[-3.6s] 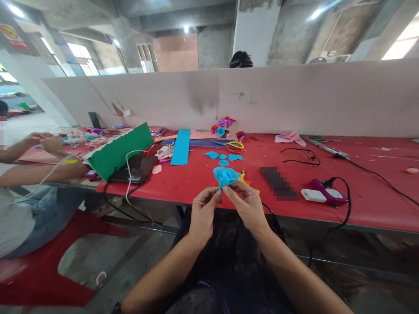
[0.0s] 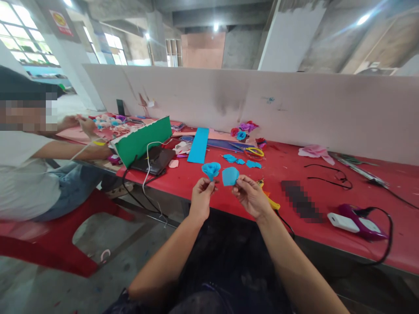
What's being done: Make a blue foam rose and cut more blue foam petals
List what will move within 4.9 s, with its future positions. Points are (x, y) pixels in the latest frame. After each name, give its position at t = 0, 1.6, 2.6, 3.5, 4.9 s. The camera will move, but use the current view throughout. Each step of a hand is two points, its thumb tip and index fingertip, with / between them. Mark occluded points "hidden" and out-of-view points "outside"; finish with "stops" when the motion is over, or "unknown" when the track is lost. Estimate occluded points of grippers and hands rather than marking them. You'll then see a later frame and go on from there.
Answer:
blue foam rose: (211, 170) (214, 173) (218, 171) (227, 171) (227, 171)
blue foam petal: (230, 176) (234, 194) (234, 189) stops
yellow hot glue gun: (267, 196) (267, 196) (259, 192) (255, 194) (257, 191)
left hand: (217, 182)/(212, 185) (222, 184)/(219, 186) (232, 183)/(228, 183) (230, 187)/(229, 187) (230, 190)/(228, 188)
right hand: (236, 180)/(235, 183) (239, 193)/(239, 196) (265, 204)/(264, 193) (249, 197)/(254, 207) (251, 193)/(260, 206)

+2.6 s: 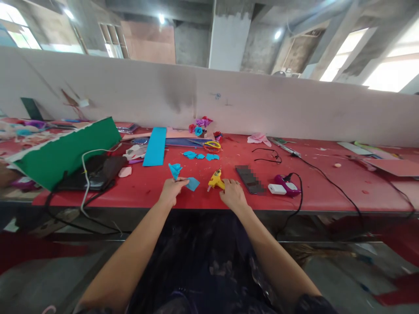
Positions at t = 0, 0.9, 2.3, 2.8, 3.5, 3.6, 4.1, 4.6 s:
blue foam rose: (175, 170) (186, 169) (187, 168) (186, 168) (180, 180) (179, 183) (181, 194) (176, 197)
blue foam petal: (193, 184) (193, 186) (195, 185) (194, 185) (192, 194) (194, 195) (204, 184) (196, 193)
yellow hot glue gun: (216, 181) (207, 185) (208, 181) (212, 176) stops
left hand: (191, 179)/(187, 180) (191, 183)/(190, 184) (192, 186)/(190, 184) (191, 186)/(190, 184) (189, 190)/(187, 190) (191, 191)/(188, 192) (182, 201)/(184, 203) (187, 202)/(187, 206)
right hand: (223, 191)/(222, 181) (206, 188)/(212, 196) (208, 184)/(218, 194) (211, 181)/(214, 178) (191, 190)/(190, 189) (194, 190)/(192, 194) (209, 178)/(208, 181) (203, 189)/(198, 192)

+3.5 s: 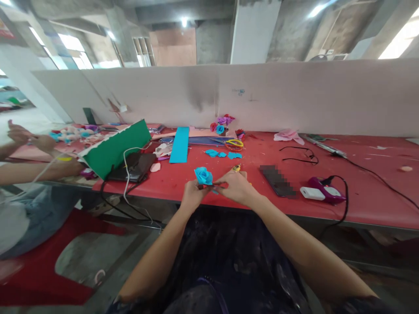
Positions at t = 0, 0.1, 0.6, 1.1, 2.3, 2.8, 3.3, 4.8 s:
blue foam rose: (204, 176) (203, 179) (205, 189) (201, 192) (204, 195) (205, 195) (212, 195) (208, 190)
blue foam petal: (215, 190) (217, 192) (228, 181) (221, 189) (218, 193) (218, 194) (222, 193) hidden
left hand: (212, 186)/(210, 186) (215, 188)/(212, 188) (207, 196)/(208, 199) (212, 198)/(211, 202) (214, 199)/(214, 194) (215, 201)/(214, 199) unknown
right hand: (214, 186)/(213, 185) (217, 186)/(215, 190) (233, 176)/(232, 179) (228, 186)/(223, 188) (222, 191)/(217, 186) (222, 192)/(218, 186) (231, 190)/(223, 190) (224, 196)/(220, 196)

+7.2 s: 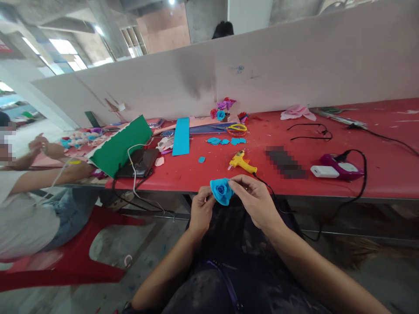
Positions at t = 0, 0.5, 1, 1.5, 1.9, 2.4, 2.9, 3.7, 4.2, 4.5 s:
blue foam rose: (221, 191) (218, 193) (214, 187) (218, 181) (219, 179) (210, 169) (212, 163) stops
yellow hot glue gun: (241, 162) (241, 162) (241, 162) (241, 162) (241, 162) (239, 162) (246, 156) (223, 166) (225, 167) (227, 167)
left hand: (219, 193)/(220, 190) (219, 193)/(221, 193) (221, 194)/(218, 195) (220, 192)/(221, 190) (220, 190)/(220, 186) (211, 178)/(208, 175) (208, 169)/(209, 165) (205, 169)/(209, 170) stops
right hand: (229, 181)/(226, 186) (229, 182)/(223, 185) (226, 185)/(225, 174) (226, 185)/(225, 171) (226, 186)/(222, 173) (245, 172)/(245, 162) (246, 164)/(247, 159) (219, 173)/(223, 175) (220, 173)/(225, 176) (222, 174)/(230, 178)

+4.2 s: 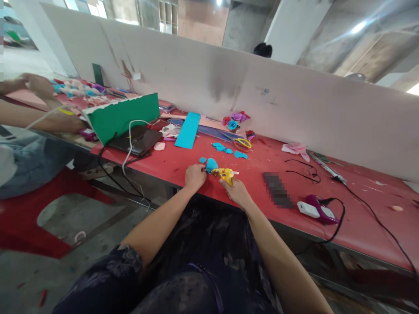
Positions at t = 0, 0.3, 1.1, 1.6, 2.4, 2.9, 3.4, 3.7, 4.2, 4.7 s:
blue foam rose: (211, 165) (211, 165) (212, 164) (212, 163) (240, 173) (241, 174) (241, 175) (241, 176) (240, 175) (240, 173)
yellow hot glue gun: (226, 175) (228, 176) (225, 174) (238, 174) (261, 171) stops
left hand: (205, 170)/(207, 173) (205, 170)/(206, 173) (204, 170)/(207, 172) (206, 168)/(209, 167) (235, 182)/(234, 177) (237, 185)/(235, 179) stops
right hand: (219, 179)/(222, 184) (221, 181)/(226, 187) (218, 177)/(222, 183) (232, 179)/(234, 181) (240, 181)/(238, 179) (241, 183)/(238, 182) (240, 186)/(244, 181) (240, 187)/(246, 182) (238, 187)/(248, 181) (235, 184)/(248, 176)

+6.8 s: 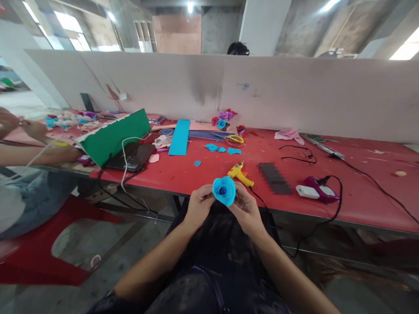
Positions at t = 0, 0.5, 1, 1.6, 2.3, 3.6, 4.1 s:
blue foam rose: (224, 190) (233, 194) (234, 195) (232, 195) (217, 177) (214, 163) (215, 165)
yellow hot glue gun: (240, 174) (240, 174) (240, 174) (240, 174) (240, 174) (235, 178) (230, 173)
left hand: (221, 193)/(224, 194) (221, 190)/(224, 190) (224, 189)/(225, 198) (225, 185)/(222, 198) (222, 195)/(222, 195) (206, 171)/(209, 167) (206, 172)/(209, 169)
right hand: (225, 199)/(223, 190) (229, 197)/(226, 197) (230, 200)/(226, 201) (228, 202)/(224, 202) (227, 188)/(225, 181) (227, 183)/(226, 194) (221, 177)/(223, 187)

